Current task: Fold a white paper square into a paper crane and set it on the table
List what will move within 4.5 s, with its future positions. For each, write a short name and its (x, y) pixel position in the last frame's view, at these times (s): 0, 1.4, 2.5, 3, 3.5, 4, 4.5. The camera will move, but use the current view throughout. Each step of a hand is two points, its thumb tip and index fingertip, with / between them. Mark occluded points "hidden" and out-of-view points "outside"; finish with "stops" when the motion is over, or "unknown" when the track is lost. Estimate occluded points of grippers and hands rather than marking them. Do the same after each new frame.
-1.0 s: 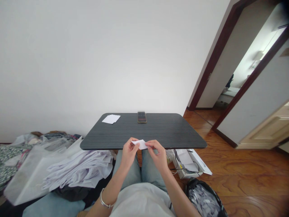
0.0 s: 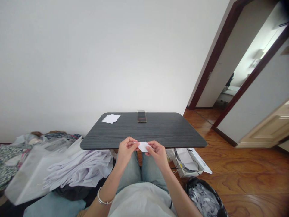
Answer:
folded white paper: (143, 146) (144, 148) stops
left hand: (140, 143)/(137, 143) (142, 144)/(143, 145) (143, 149)/(143, 147) (142, 148)/(143, 146) (142, 147)/(143, 147) (146, 148)/(145, 149) (145, 147)/(144, 147)
right hand: (146, 147)/(146, 146) (147, 147)/(148, 149) (147, 148)/(147, 149) (148, 148)/(148, 149) (149, 148)/(150, 150) (149, 149)/(148, 152) (145, 148)/(146, 149)

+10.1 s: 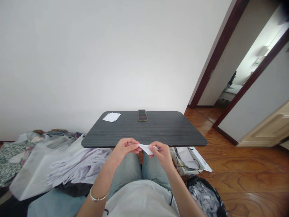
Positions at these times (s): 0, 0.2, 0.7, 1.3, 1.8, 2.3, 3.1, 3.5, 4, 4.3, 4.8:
left hand: (141, 145)/(139, 146) (140, 145)/(139, 146) (143, 146)/(144, 144) (145, 145)/(144, 148) (143, 143)/(143, 147) (144, 146)/(141, 150) (147, 146)/(144, 149) stops

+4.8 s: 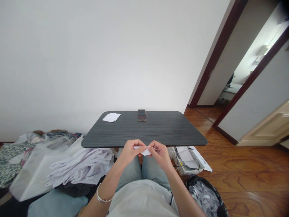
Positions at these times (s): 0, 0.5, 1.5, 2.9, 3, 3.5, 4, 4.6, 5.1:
folded white paper: (146, 152) (146, 152) (146, 148) (145, 152) (145, 151) (148, 143) stops
left hand: (147, 147)/(146, 150) (148, 147)/(146, 150) (139, 140)/(140, 144) (143, 154)/(145, 151) (144, 155)/(145, 151) (144, 149)/(144, 147) (144, 148)/(143, 150) (145, 146)/(142, 149) (143, 146)/(141, 147)
right hand: (147, 147)/(148, 152) (148, 146)/(150, 152) (148, 146)/(150, 151) (146, 148)/(148, 152) (146, 148)/(147, 151) (146, 150)/(147, 147) (149, 147)/(149, 149) (148, 145)/(149, 148) (149, 144)/(150, 146)

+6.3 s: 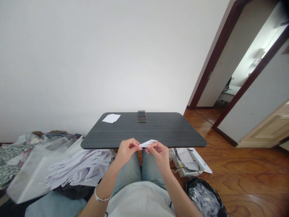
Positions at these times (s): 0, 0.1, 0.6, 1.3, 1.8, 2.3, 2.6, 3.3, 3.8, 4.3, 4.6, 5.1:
left hand: (143, 148)/(138, 149) (143, 147)/(139, 148) (143, 143)/(142, 146) (145, 143)/(143, 146) (144, 143)/(144, 143) (145, 143)/(143, 144) (148, 144)/(146, 144) (144, 145)/(144, 144) (144, 147)/(143, 143) (143, 146)/(141, 146) (146, 144)/(145, 144) (146, 143)/(145, 148)
right hand: (148, 145)/(149, 148) (148, 145)/(149, 147) (149, 143)/(150, 146) (150, 144)/(151, 147) (151, 144)/(152, 146) (152, 144)/(152, 148) (150, 145)/(151, 148) (155, 142)/(157, 145) stops

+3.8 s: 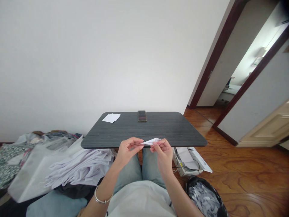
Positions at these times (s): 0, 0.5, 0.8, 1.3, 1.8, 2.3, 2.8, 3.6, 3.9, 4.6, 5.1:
right hand: (154, 142)/(157, 145) (153, 143)/(156, 146) (153, 143)/(156, 146) (153, 143)/(156, 146) (153, 143)/(157, 146) (152, 144)/(157, 146) (152, 145)/(153, 143) (152, 143)/(153, 144) (152, 143)/(152, 142) (154, 143)/(153, 142) (151, 145)/(150, 144)

